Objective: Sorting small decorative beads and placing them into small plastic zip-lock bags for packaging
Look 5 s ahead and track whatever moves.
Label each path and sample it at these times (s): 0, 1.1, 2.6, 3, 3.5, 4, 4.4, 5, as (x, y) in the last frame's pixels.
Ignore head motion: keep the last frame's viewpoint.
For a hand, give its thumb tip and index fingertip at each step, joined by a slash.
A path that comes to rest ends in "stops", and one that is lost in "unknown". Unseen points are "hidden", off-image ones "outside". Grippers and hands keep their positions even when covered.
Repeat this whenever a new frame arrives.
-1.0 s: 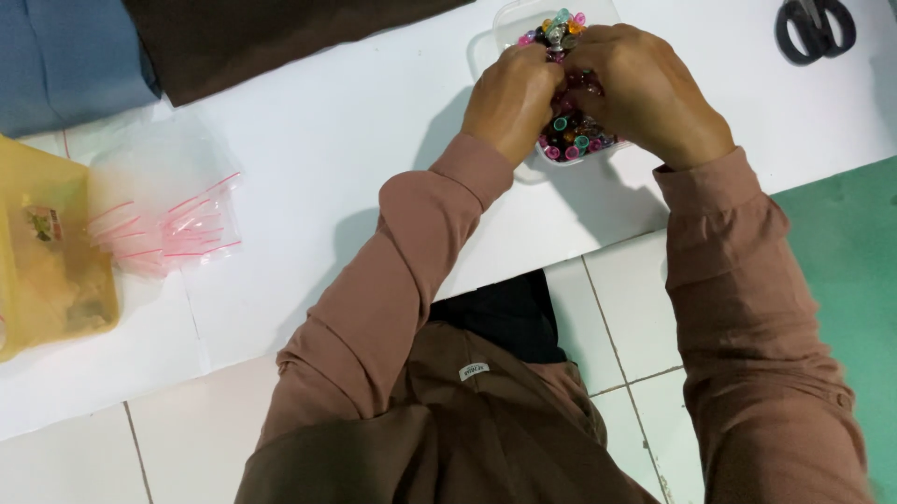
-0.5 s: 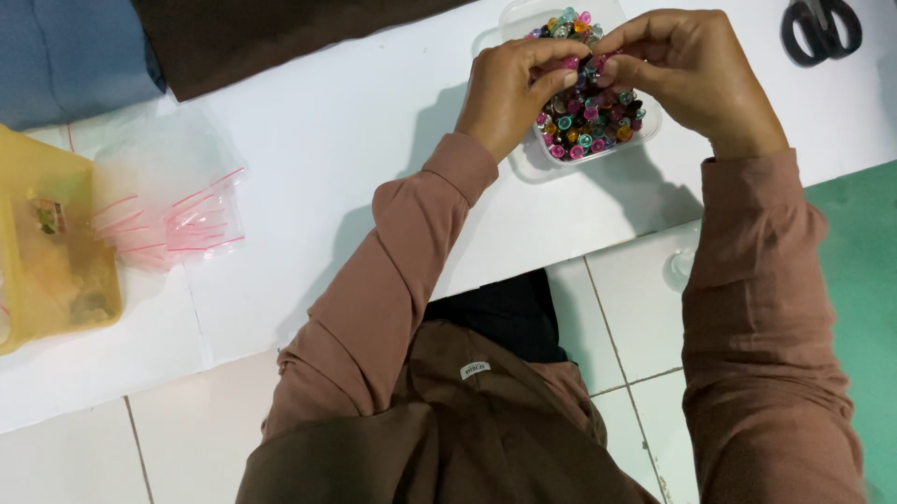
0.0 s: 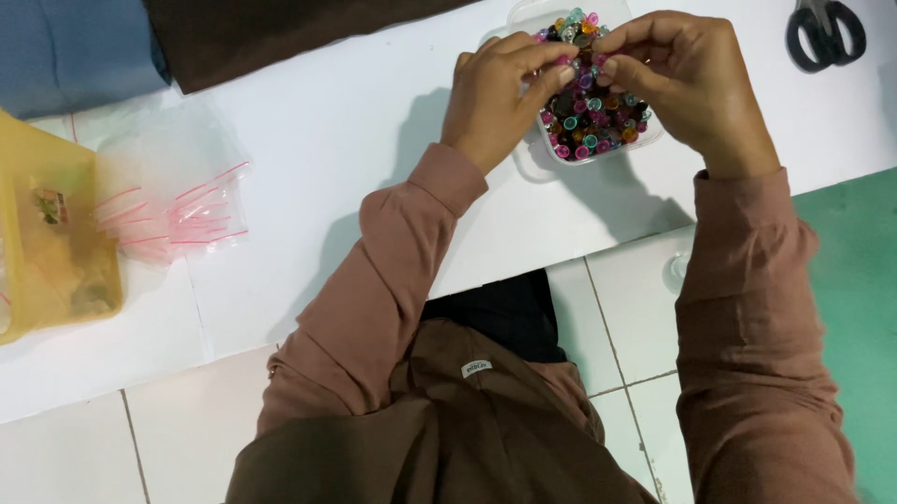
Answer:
pink bead: hidden hidden hidden (561, 66) (571, 72) (555, 77) (560, 82) (416, 64)
left hand: (568, 70)/(575, 51) (333, 112)/(368, 68) (540, 72)/(552, 96) (562, 70)/(579, 62) (558, 73)/(576, 64) (557, 84)/(571, 68) (558, 88)/(572, 72) (424, 67)/(432, 52)
right hand: (601, 62)/(597, 51) (411, 109)/(371, 88) (590, 112)/(571, 101) (590, 105)/(563, 91) (592, 91)/(582, 81) (583, 112)/(564, 101) (571, 111)/(567, 87) (488, 84)/(475, 69)

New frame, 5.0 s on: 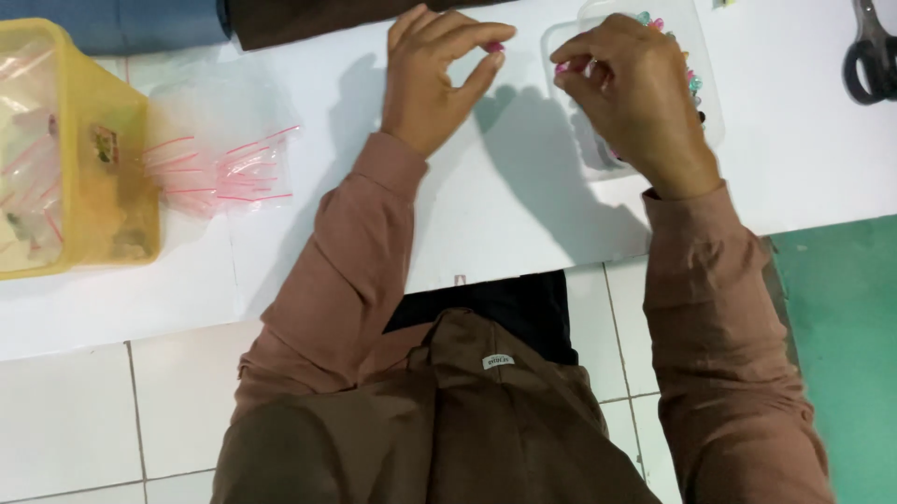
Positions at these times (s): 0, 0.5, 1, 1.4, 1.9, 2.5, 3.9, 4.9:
pink bead: (413, 102) (409, 98) (408, 105) (392, 99) (389, 99) hidden hidden hidden
pink bead: (493, 48) (429, 76) hidden hidden hidden hidden hidden hidden
pink bead: (562, 67) (443, 81) hidden hidden hidden hidden hidden hidden
left hand: (502, 52)/(512, 38) (413, 104)/(411, 54) (426, 113)/(423, 45) (413, 103)/(413, 50) (411, 101)/(411, 51) (398, 103)/(402, 52) (410, 109)/(408, 57) (411, 115)/(393, 42)
right hand: (561, 76)/(553, 59) (442, 65)/(425, 57) (447, 91)/(421, 71) (451, 87)/(438, 85) (414, 96)/(415, 65) (437, 106)/(415, 76) (423, 104)/(414, 81) (427, 108)/(400, 75)

